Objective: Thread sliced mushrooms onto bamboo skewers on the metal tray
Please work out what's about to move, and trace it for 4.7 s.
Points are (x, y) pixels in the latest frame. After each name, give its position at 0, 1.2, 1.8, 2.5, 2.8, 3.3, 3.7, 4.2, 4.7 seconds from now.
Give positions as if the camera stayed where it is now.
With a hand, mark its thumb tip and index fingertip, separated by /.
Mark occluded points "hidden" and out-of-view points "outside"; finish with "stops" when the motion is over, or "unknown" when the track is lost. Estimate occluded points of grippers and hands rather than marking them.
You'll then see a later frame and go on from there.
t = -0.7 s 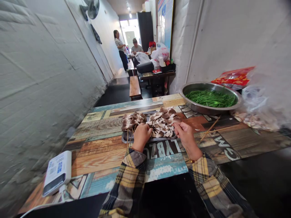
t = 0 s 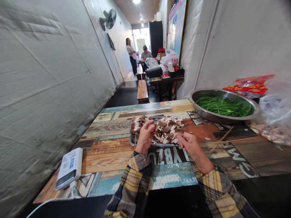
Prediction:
bamboo skewer of mushroom slices: (167, 127) (164, 132) (163, 132) (164, 133) (164, 134) (165, 131) stops
right hand: (176, 136)/(177, 141) (172, 141)/(172, 146) (171, 141)/(172, 147) (172, 141)/(172, 146) (171, 142)/(171, 148) (172, 140)/(174, 147) stops

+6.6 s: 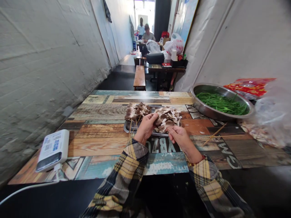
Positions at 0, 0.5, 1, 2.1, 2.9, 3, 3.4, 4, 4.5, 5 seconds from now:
bamboo skewer of mushroom slices: (164, 122) (162, 123) (176, 111) (175, 109) (164, 123) stops
mushroom slice: (158, 117) (157, 118) (174, 104) (173, 103) hidden hidden hidden hidden hidden hidden
mushroom slice: hidden hidden hidden (166, 118) (155, 115) (155, 116) (157, 116) (158, 117) (158, 118) (160, 116)
left hand: (160, 114)/(159, 117) (158, 115)/(158, 117) (151, 110)/(152, 111) (167, 120)/(168, 121) (155, 114)/(153, 114) (155, 115)/(154, 114) (157, 115)/(155, 115) (158, 116)/(156, 115) (159, 117)/(158, 117) (159, 116)/(159, 117)
right hand: (168, 128)/(166, 133) (168, 130)/(165, 133) (182, 124)/(177, 123) (182, 122)/(177, 123) (175, 136)/(171, 137) (174, 136)/(169, 138) (173, 136)/(169, 137) (173, 136)/(169, 138) (173, 135)/(169, 138) (170, 134)/(170, 142)

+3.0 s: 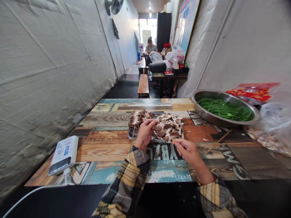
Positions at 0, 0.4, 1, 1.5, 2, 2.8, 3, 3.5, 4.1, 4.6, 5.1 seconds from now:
bamboo skewer of mushroom slices: (165, 131) (165, 131) (165, 131) (165, 131) (167, 130) (163, 130) (164, 130) (159, 133) (169, 126) (170, 125) (167, 126)
mushroom slice: (157, 122) (158, 123) (159, 123) (159, 124) (161, 123) (158, 125) (159, 125) (154, 126) (167, 118) hidden hidden
left hand: (157, 121)/(155, 121) (158, 122)/(156, 121) (159, 122)/(157, 122) (160, 124)/(159, 124) (160, 123)/(161, 123) (159, 123)/(158, 126) (160, 123)/(159, 125) (155, 121)/(155, 121) (136, 126)/(136, 124) (136, 130)/(135, 133) (131, 128)/(131, 132)
right hand: (175, 143)/(171, 145) (174, 143)/(171, 144) (175, 143)/(171, 144) (174, 142)/(171, 144) (171, 141)/(172, 148) (167, 139)/(169, 148) (167, 138)/(168, 146) (165, 144)/(163, 145) (174, 137)/(171, 138) (173, 137)/(170, 138) (172, 138)/(170, 139)

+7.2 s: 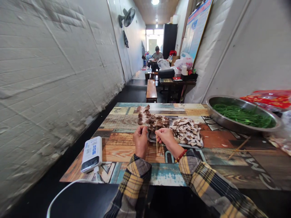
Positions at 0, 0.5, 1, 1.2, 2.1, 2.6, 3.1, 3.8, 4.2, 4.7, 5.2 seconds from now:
bamboo skewer of mushroom slices: (144, 115) (157, 115) (188, 129) (201, 134) (204, 145) (204, 144) (206, 146) (202, 146) (196, 147) (194, 141) (195, 141)
left hand: (146, 127)/(147, 130) (159, 130)/(159, 132) (193, 150)/(191, 149) (209, 159)/(205, 155) (215, 148)/(204, 139) (212, 144)/(200, 136) (208, 139)/(201, 133) (202, 135)/(196, 137) (196, 138)/(191, 140) (196, 135)/(191, 137) (205, 153)/(195, 140)
right hand: (154, 132)/(156, 136) (166, 132)/(162, 132) (193, 145)/(189, 144) (207, 150)/(203, 151) (208, 158)/(204, 165) (208, 159)/(207, 169) (209, 160)/(207, 169) (206, 161)/(205, 171) (200, 160)/(197, 166) (197, 151)/(195, 159) (199, 152)/(197, 159)

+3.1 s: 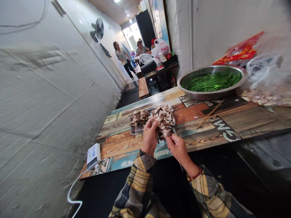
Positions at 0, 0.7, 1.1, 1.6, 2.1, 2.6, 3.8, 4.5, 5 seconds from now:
bamboo skewer of mushroom slices: (163, 127) (160, 128) (158, 130) (154, 126) (156, 125) (157, 125) (157, 127) (157, 129) (154, 129)
left hand: (158, 121)/(157, 118) (154, 120)/(154, 123) (153, 124)/(152, 126) (150, 122)/(149, 124) (158, 133)/(156, 125) (162, 132)/(158, 125) (154, 126)/(153, 122) (151, 123)/(152, 123) (149, 125)/(150, 126)
right hand: (166, 137)/(168, 144) (164, 139)/(166, 146) (161, 139)/(162, 145) (156, 133)/(158, 140) (160, 133)/(162, 139) (161, 134)/(162, 140) (161, 135)/(162, 142) (159, 136)/(161, 144) (159, 140)/(158, 140)

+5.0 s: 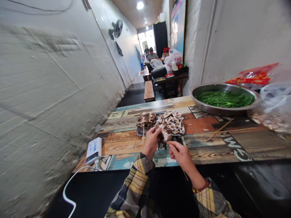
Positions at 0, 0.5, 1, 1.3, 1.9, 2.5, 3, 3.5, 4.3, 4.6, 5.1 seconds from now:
bamboo skewer of mushroom slices: (164, 133) (162, 124) (148, 118) (151, 118) stops
left hand: (162, 128)/(162, 129) (142, 127)/(140, 123) (143, 132)/(142, 124) (142, 128)/(141, 121) (153, 124)/(156, 124) (149, 121)/(152, 121) (150, 122)/(153, 122) (150, 123)/(153, 123) (152, 123)/(154, 123) (152, 123)/(154, 123) (151, 124)/(151, 122)
right hand: (170, 145)/(167, 145) (166, 136)/(166, 140) (150, 125)/(150, 129) (152, 126)/(152, 128) (160, 123)/(155, 123) (154, 125)/(158, 122) (158, 127)/(158, 127) (160, 129)/(161, 131) (161, 125)/(163, 125) (156, 129)/(157, 128) (186, 124)/(183, 122)

